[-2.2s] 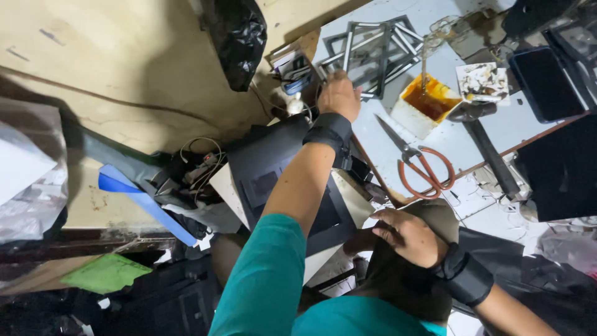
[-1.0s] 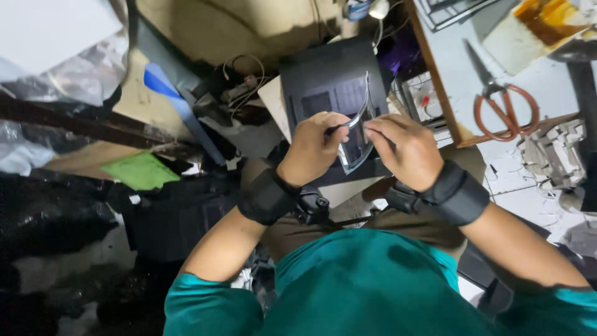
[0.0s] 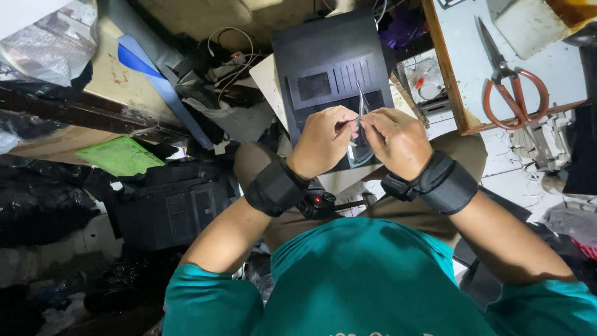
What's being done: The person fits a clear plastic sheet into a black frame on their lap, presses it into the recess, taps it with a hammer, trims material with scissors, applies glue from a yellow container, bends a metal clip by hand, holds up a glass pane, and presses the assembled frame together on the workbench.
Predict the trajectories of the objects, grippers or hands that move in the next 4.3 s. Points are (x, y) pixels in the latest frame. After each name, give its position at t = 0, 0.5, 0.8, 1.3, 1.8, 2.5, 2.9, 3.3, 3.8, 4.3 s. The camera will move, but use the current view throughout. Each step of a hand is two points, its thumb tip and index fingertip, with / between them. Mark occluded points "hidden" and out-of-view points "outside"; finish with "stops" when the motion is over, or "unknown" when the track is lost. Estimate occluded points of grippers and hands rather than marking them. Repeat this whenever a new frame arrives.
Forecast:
clear plastic sheet with black border: (360, 126) (361, 127) (362, 126) (360, 124) (356, 113) (342, 115) (348, 130) (354, 115) (357, 130) (358, 132)
left hand: (354, 125)/(359, 119) (354, 123)/(357, 119) (355, 122)/(357, 120) (352, 119)/(354, 117) (303, 109)/(307, 109) (296, 125)/(300, 120) (316, 122)/(315, 99) (334, 104)/(336, 100) (353, 112)/(355, 106) (353, 113)/(355, 109)
right hand: (363, 122)/(363, 122) (364, 122)/(364, 120) (365, 121)/(365, 119) (364, 121)/(363, 119) (419, 154)/(421, 156) (385, 145)/(382, 131) (373, 136)/(376, 120) (372, 115)/(374, 110) (365, 111)/(364, 111) (365, 111)/(365, 111)

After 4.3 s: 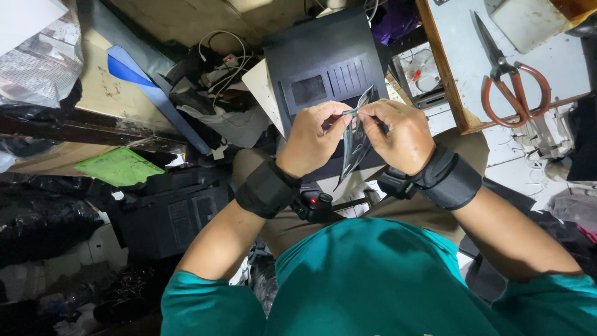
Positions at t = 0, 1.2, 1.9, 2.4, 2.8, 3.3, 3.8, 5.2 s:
clear plastic sheet with black border: (354, 133) (329, 101) (324, 102) (315, 109) (316, 97) (313, 92) (313, 91) (299, 108)
left hand: (349, 115)/(351, 111) (298, 83)/(299, 82) (261, 84)/(305, 92) (339, 149)/(341, 129) (343, 138)/(343, 119) (343, 140)/(346, 121) (345, 141)/(347, 123) (320, 135)/(317, 121)
right hand: (361, 113)/(360, 113) (387, 180)/(381, 159) (358, 130)/(368, 131) (360, 140)/(361, 136) (354, 143)/(354, 141) (356, 143)/(356, 144) (357, 143)/(356, 143) (392, 156)/(397, 153)

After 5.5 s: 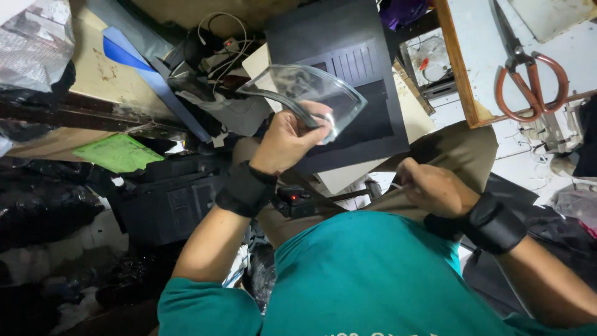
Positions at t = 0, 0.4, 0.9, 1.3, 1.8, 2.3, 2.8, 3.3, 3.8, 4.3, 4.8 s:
clear plastic sheet with black border: (311, 96) (337, 110) (361, 150) (361, 140) (347, 146) (347, 149) (352, 155) (360, 152) stops
left hand: (330, 128)/(332, 110) (351, 150)/(358, 129) (344, 186)/(358, 174) (331, 134)/(327, 112) (310, 132)/(308, 130) (307, 145)/(301, 148) (305, 157)/(301, 160) (310, 150)/(305, 157) (310, 149)/(304, 158) (310, 149)/(306, 159) (313, 148)/(310, 156)
right hand: (403, 187)/(408, 180) (388, 159)/(397, 121) (391, 139)/(373, 129) (387, 140)/(386, 141) (393, 155)/(393, 137) (394, 142)/(398, 133) (399, 151)/(398, 145) (409, 141)/(412, 140) (412, 142)/(414, 139) stops

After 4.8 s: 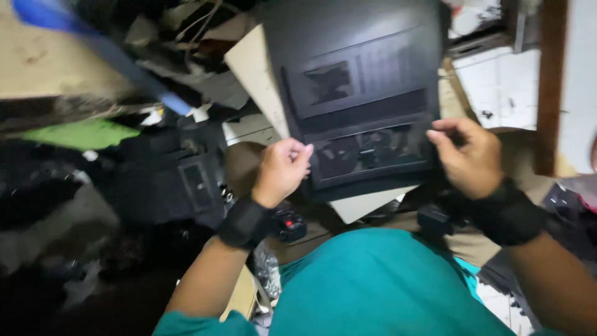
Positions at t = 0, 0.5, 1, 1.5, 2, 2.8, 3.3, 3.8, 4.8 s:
right hand: (433, 132)/(436, 125) (428, 135)/(433, 126) (429, 133)/(428, 122) (423, 133)/(422, 119) (428, 136)/(425, 120) (429, 138)/(425, 120) (429, 136)/(426, 121) (431, 137)/(426, 121) (430, 135)/(424, 117)

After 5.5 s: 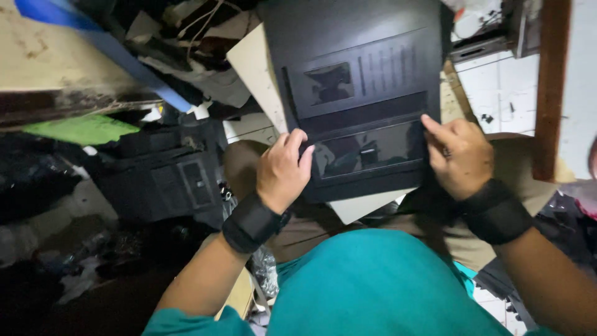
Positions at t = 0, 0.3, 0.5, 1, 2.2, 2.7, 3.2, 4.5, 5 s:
left hand: (312, 149)/(306, 142) (310, 153)/(311, 139) (314, 156)/(311, 138) (317, 163)/(311, 139) (318, 175)/(312, 139) (319, 178)/(313, 135) (324, 178)/(313, 128) (341, 173)/(311, 145) (342, 176)/(308, 146)
right hand: (430, 139)/(423, 118) (423, 138)/(419, 121) (422, 136)/(418, 122) (427, 142)/(418, 121) (428, 154)/(425, 123) (430, 159)/(431, 121) (423, 161)/(425, 115) (381, 193)/(366, 177) (401, 186)/(390, 166)

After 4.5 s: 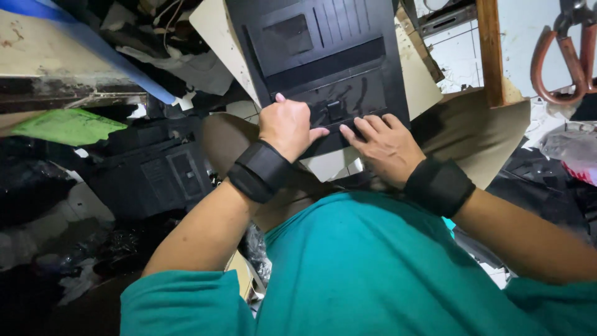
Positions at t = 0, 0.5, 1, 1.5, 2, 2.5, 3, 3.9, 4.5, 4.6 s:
clear plastic sheet with black border: (336, 101) (336, 100) (336, 101) (338, 106) (336, 105) (339, 109) stops
left hand: (322, 132)/(291, 107) (323, 135)/(288, 108) (303, 136)/(279, 100) (294, 130)/(281, 102) (292, 130)/(282, 101) (294, 131)/(285, 107) (290, 136)/(283, 110) (288, 132)/(285, 109) stops
right hand: (361, 146)/(344, 130) (380, 137)/(368, 119) (393, 119)/(384, 98) (391, 100)/(386, 70) (389, 99)/(387, 68) (389, 104)/(388, 71) (391, 111)/(389, 77) (388, 109)/(387, 82) (387, 105)/(387, 75) (389, 105)/(387, 73)

